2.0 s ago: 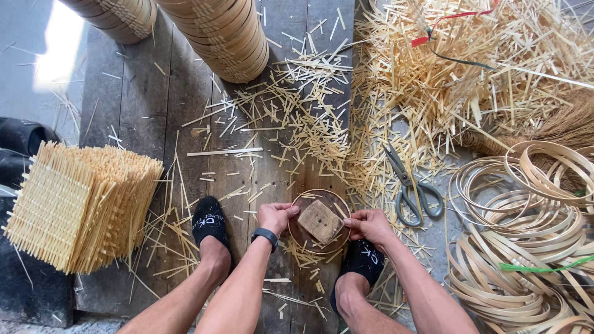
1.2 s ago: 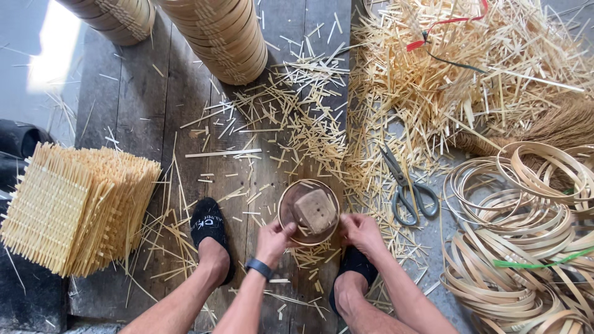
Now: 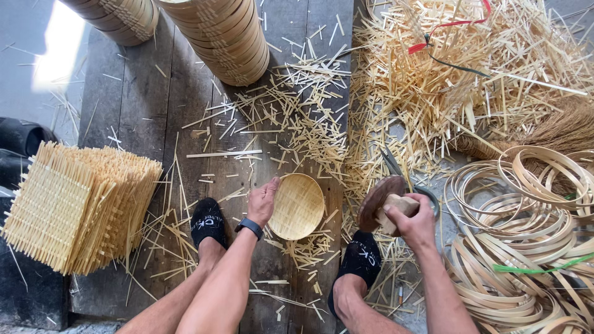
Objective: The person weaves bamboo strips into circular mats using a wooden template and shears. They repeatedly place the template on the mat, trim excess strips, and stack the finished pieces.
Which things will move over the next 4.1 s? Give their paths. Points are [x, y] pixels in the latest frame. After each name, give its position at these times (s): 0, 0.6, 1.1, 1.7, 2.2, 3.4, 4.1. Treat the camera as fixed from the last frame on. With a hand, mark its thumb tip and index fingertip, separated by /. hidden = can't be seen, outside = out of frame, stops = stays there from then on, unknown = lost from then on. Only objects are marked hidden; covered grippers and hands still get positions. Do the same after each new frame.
round wooden template with block handle: [383, 205] [406, 216] [406, 216] [407, 217] [356, 209] [313, 200] [313, 200]
round woven bamboo tray: [295, 206] [314, 170] outside outside outside stops
woven bamboo mat: [48, 206] [48, 206] [48, 206] [48, 206] [48, 206] [59, 189] [18, 183]
left hand: [275, 178]/[277, 195] [295, 202]/[311, 193] outside [186, 2]/outside [315, 183]/[310, 176] [98, 196]/[99, 202] [15, 168]/[19, 166]
right hand: [388, 211]/[406, 196] [396, 221]/[429, 203] [397, 224]/[430, 205] [397, 225]/[430, 206] [379, 202]/[363, 190] [353, 214]/[349, 216] [355, 215]/[348, 217]

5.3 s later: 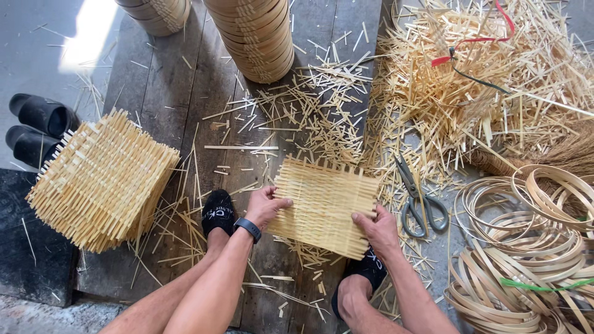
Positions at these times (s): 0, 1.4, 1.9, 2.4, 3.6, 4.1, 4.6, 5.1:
woven bamboo mat: [324, 207] [331, 220] [331, 220] [330, 203] [330, 198] stops
thin bamboo ring: hidden hidden hidden hidden hidden [396, 168] [364, 268] [351, 267]
left hand: [290, 201]/[285, 190] [323, 204]/[316, 173] [326, 201]/[317, 171] [297, 201]/[269, 183] [274, 187]/[248, 170] [337, 178]/[354, 169] [335, 227]/[346, 218] [329, 189]/[342, 217]
right hand: [352, 217]/[356, 208] [341, 214]/[335, 171] [341, 211]/[336, 167] [357, 219]/[359, 212] [552, 220]/[567, 214] [443, 227]/[430, 212] [365, 226]/[358, 212] [356, 229]/[354, 210]

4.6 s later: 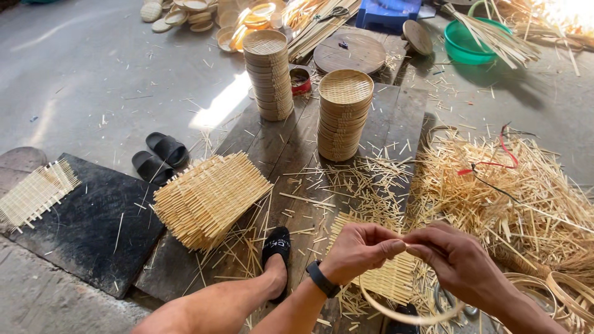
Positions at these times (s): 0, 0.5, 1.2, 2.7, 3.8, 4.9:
thin bamboo ring: [410, 283] [397, 288] [393, 277] [367, 247] [357, 253] [356, 258]
left hand: [396, 244]/[399, 245] [391, 223]/[394, 247] [391, 222]/[383, 256] [342, 220]/[341, 221] [334, 241]/[332, 237] [332, 249]/[328, 243]
right hand: [413, 252]/[406, 245] [402, 259]/[400, 246] [393, 260]/[397, 253] [398, 244]/[400, 244] [385, 259]/[387, 255] [383, 262]/[387, 260]

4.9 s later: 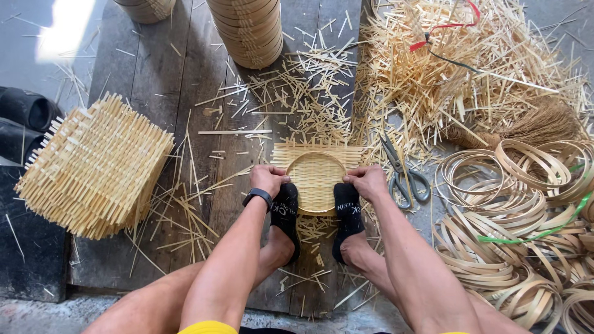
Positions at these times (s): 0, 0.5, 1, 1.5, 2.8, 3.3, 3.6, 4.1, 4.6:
round wooden template with block handle: hidden hidden hidden hidden [316, 190] [321, 178] [323, 180] [328, 183] [323, 181]
woven bamboo mat: [316, 178] [325, 169] [320, 165] [319, 172] [322, 191] [326, 173] [329, 176] [333, 180] [328, 176]
metal shears: [403, 173] [403, 173] [403, 173] [403, 173] [395, 180] [391, 197] [360, 180] [365, 185] [364, 185]
left hand: [288, 180]/[283, 175] [318, 150]/[319, 146] [317, 147]/[317, 148] [317, 149]/[313, 154] [308, 206]/[297, 181] [327, 195]/[327, 155] [331, 196]/[314, 162] [327, 200]/[326, 161] [317, 199]/[324, 158]
right hand: [345, 179]/[349, 175] [302, 208]/[308, 165] [322, 151]/[325, 138] [323, 145]/[325, 155] [399, 209]/[412, 193] [385, 206]/[399, 205] [369, 194]/[382, 183] [375, 192]/[382, 186] [378, 190]/[384, 188]

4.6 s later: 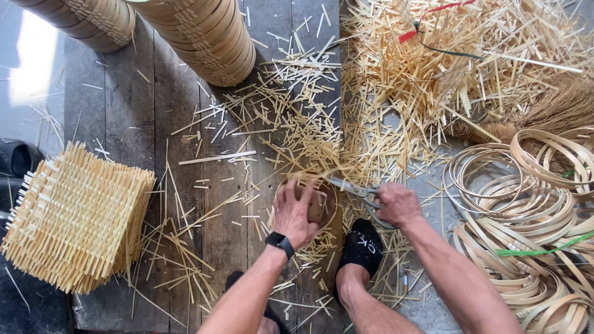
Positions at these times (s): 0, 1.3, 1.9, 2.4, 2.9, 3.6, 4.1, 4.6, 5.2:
round wooden template with block handle: [311, 201] [312, 201] [313, 203] [313, 207] [307, 208] [312, 206] [310, 210] [312, 212] [317, 216]
woven bamboo mat: [311, 202] [311, 202] [312, 203] [313, 207] [307, 208] [312, 206] [310, 210] [312, 212] [317, 216]
metal shears: [362, 192] [359, 187] [354, 189] [356, 190] [352, 188] [362, 187] [359, 188] [399, 164] [403, 164]
left hand: [308, 219]/[310, 177] [315, 226]/[315, 179] [323, 221]/[308, 181] [309, 230]/[324, 191] [304, 231]/[324, 196] [306, 234]/[319, 194] [323, 231]/[309, 187] [304, 191]/[287, 175] [316, 186]/[308, 183]
right hand: [377, 198]/[384, 194] [369, 200]/[382, 190] [368, 199]/[379, 189] [371, 197]/[377, 188] [368, 197]/[374, 190] [373, 199]/[387, 188] [366, 201]/[381, 186] [393, 194]/[416, 177] [338, 204]/[342, 202]

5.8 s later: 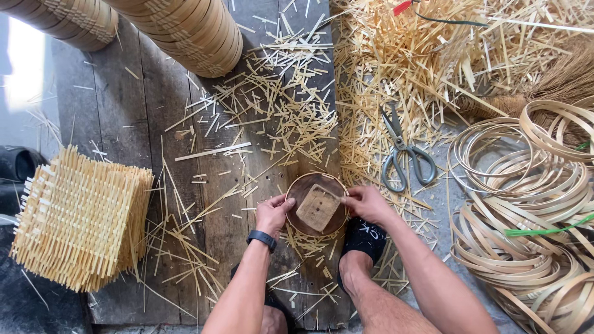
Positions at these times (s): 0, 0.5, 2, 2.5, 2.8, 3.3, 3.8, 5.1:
round wooden template with block handle: [317, 205] [311, 197] [398, 176] [401, 180] [401, 180] [402, 181] [361, 183] [302, 181]
woven bamboo mat: [317, 206] [311, 199] [285, 191] [293, 145] outside outside outside outside
woven bamboo mat: [79, 215] [79, 215] [79, 215] [79, 215] [79, 215] [79, 215] [79, 215] outside
left hand: [293, 199]/[287, 194] [294, 212]/[297, 208] [262, 167]/[252, 164] [277, 182]/[292, 173] outside outside [301, 150]/[281, 133] outside
right hand: [342, 199]/[347, 193] [341, 208]/[340, 209] [388, 192]/[418, 156] [390, 192]/[419, 161] [391, 195]/[421, 162] [391, 195]/[420, 162] [374, 186]/[374, 162] [344, 197]/[340, 196]

